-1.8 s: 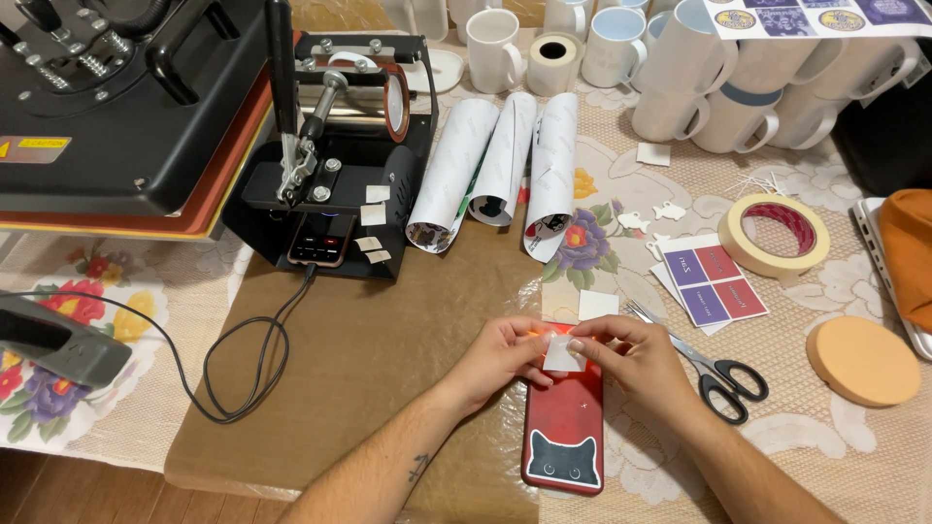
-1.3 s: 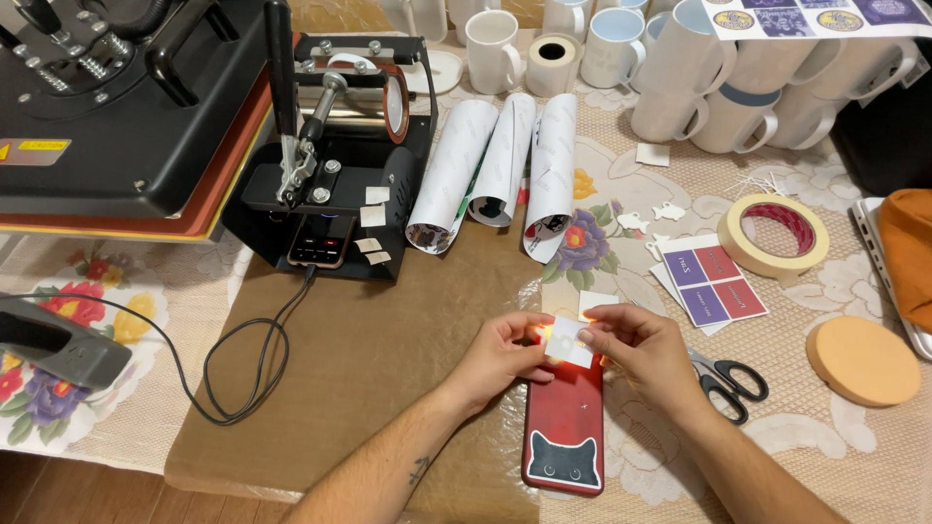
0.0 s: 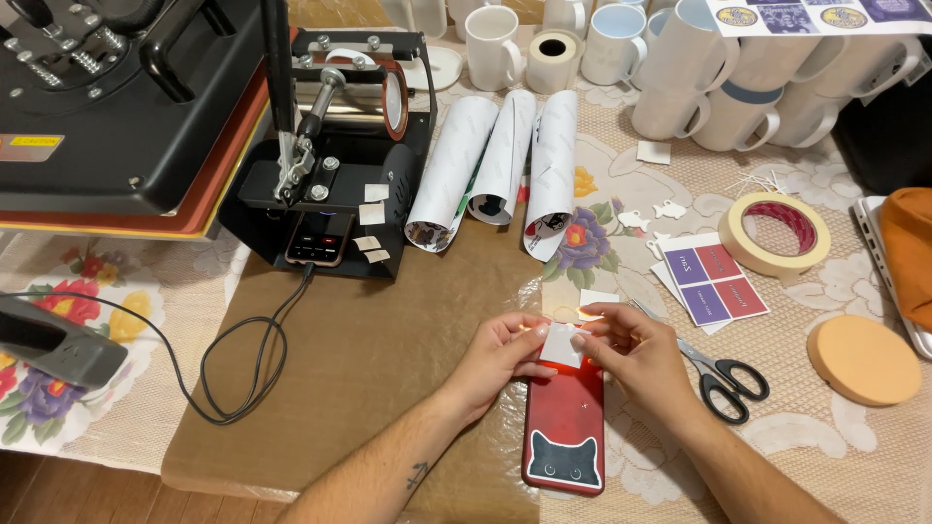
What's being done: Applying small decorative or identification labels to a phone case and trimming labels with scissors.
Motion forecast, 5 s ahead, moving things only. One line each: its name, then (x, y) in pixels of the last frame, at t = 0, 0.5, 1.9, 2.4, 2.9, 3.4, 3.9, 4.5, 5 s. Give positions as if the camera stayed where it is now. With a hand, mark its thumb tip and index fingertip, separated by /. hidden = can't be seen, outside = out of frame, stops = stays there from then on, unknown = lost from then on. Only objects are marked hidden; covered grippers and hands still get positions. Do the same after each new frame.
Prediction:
left hand: (546, 328)/(552, 327) (547, 339)/(547, 334) (549, 348)/(551, 341) (541, 335)/(541, 329) (547, 341)/(543, 332) (532, 319)/(536, 327) (546, 344)/(546, 337) (547, 344)/(547, 335) (539, 324)/(544, 329)
right hand: (575, 342)/(584, 311) (581, 341)/(582, 324) (577, 341)/(572, 330) (573, 345)/(571, 341) (572, 346)/(568, 342) (577, 338)/(577, 342) stops

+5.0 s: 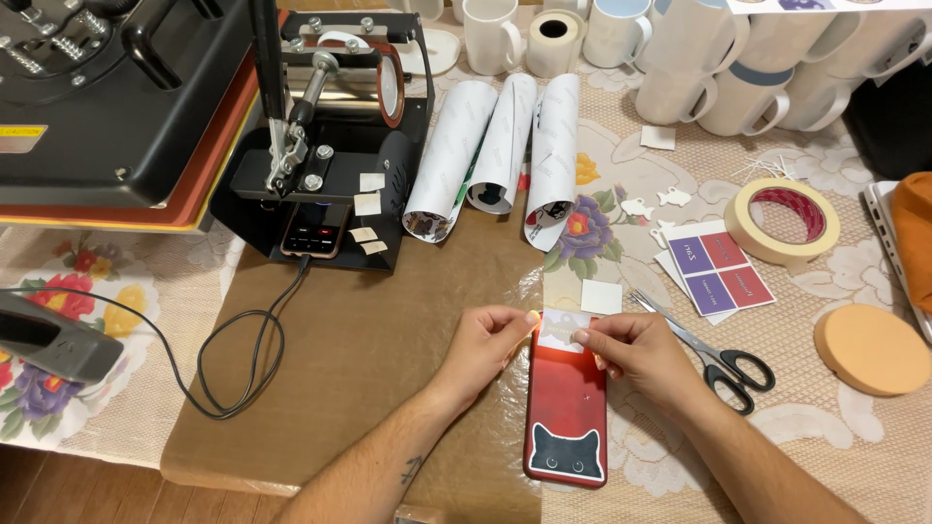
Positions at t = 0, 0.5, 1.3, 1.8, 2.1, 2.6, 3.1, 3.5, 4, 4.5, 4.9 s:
left hand: (540, 315)/(545, 320) (542, 326)/(542, 319) (532, 313)/(540, 316) (541, 315)/(545, 318) (545, 326)/(546, 325) (543, 322)/(546, 320) (544, 335)/(543, 326) (549, 330)/(549, 327) (551, 334)/(549, 330) stops
right hand: (579, 333)/(577, 339) (607, 299)/(586, 326) (580, 333)/(578, 328) (578, 333)/(577, 329) (577, 337)/(578, 333) (578, 334)/(578, 331) (579, 333)/(579, 330) (585, 327)/(580, 335) (590, 319)/(587, 352) (572, 339)/(571, 344) (572, 340)/(571, 343)

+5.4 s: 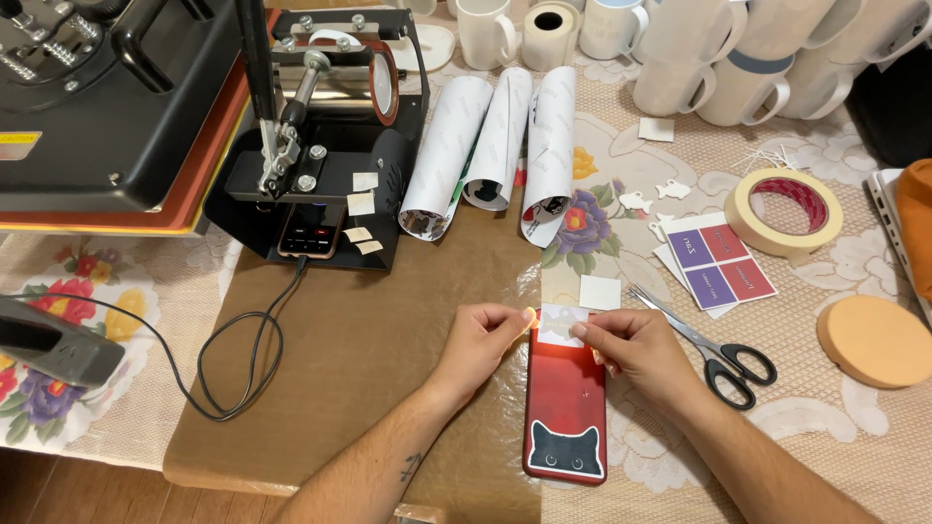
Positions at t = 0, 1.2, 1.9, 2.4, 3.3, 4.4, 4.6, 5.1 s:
left hand: (538, 310)/(541, 319) (542, 323)/(540, 316) (541, 321)/(541, 316) (535, 313)/(539, 317) (542, 327)/(544, 327) stops
right hand: (577, 329)/(576, 327) (567, 338)/(567, 340) (567, 337)/(567, 340) (571, 333)/(570, 336) (604, 299)/(586, 319) (573, 333)/(577, 333) stops

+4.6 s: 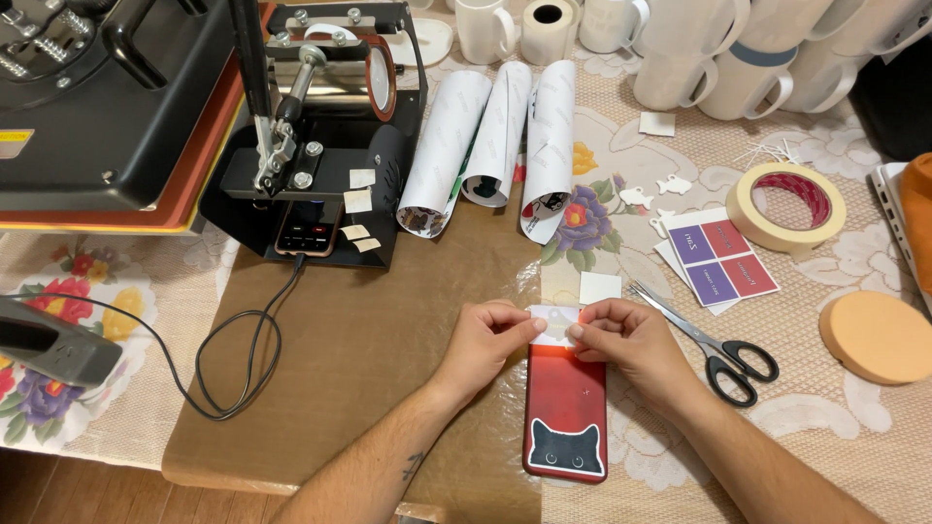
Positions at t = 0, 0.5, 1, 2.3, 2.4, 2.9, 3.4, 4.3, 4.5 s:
left hand: (544, 326)/(542, 323) (546, 326)/(545, 322) (548, 327)/(545, 322) (532, 300)/(535, 317) (537, 305)/(540, 313) (548, 327)/(547, 325) stops
right hand: (571, 333)/(576, 328) (566, 333)/(570, 328) (568, 331)/(570, 323) (577, 325)/(580, 327) (575, 326)/(578, 327) (576, 325)/(575, 329) (583, 314)/(577, 330) (568, 332)/(568, 329) (569, 333)/(569, 333)

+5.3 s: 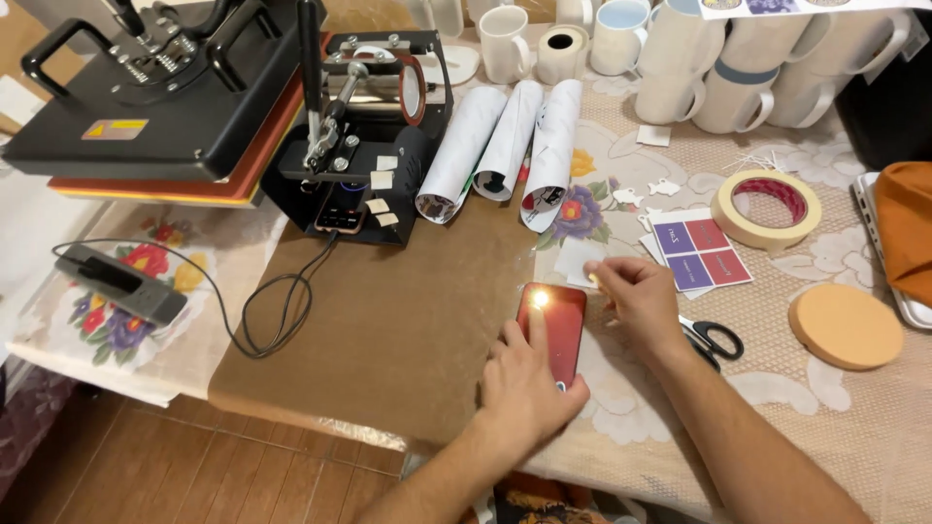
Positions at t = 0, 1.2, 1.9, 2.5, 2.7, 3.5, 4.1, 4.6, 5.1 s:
phone in red case with cat sticker: (553, 335) (412, 325) stops
small purple paper label with white back: (577, 262) (520, 354) (545, 337) (556, 341) (561, 334) (576, 323) (565, 307) (561, 290) (559, 293)
white fish-shaped tag: hidden (512, 347) (542, 333) (553, 334) (559, 333) (557, 338) stops
black-handled scissors: (696, 332) (696, 332) (696, 332) (696, 332) (696, 332) (696, 332) (698, 324) (601, 369) (601, 355)
left hand: (580, 377)/(530, 308) (429, 322)/(450, 346) (546, 334)/(547, 334) (559, 337)/(558, 337) (546, 323)/(546, 302) (586, 324)/(578, 331) (575, 308)/(572, 316) (572, 287)/(574, 295) (568, 291)/(573, 294)
right hand: (587, 264)/(590, 280) (552, 358)/(543, 351) (584, 364)/(575, 358) (579, 345)/(573, 353) (584, 342)/(579, 351) (643, 330)/(640, 306) (708, 368)/(711, 311) (564, 396)/(586, 378) (567, 386)/(583, 369)

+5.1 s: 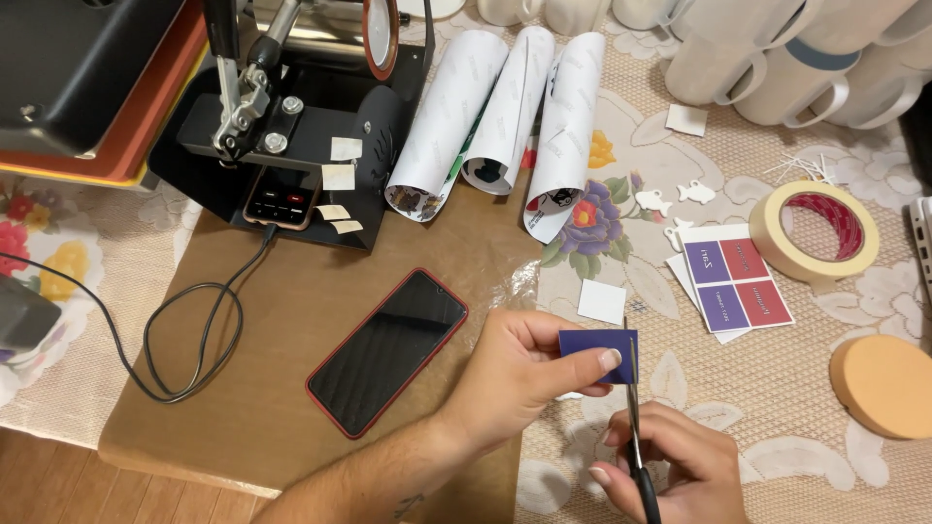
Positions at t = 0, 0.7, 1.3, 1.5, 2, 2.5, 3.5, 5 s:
small purple paper label with white back: (599, 355) (598, 354) (598, 355) (598, 354) (598, 354) (598, 354) (613, 370) (608, 373)
black-handled scissors: (635, 429) (636, 423) (638, 423) (638, 421) (639, 422) (640, 421) (662, 448) (688, 409)
right hand: (588, 465)/(609, 444) (591, 459)/(610, 443) (589, 461)/(610, 443) (591, 460)/(610, 441) (591, 455)/(612, 443) (592, 451)/(613, 442) (623, 474)/(633, 481) (626, 450)/(646, 438)

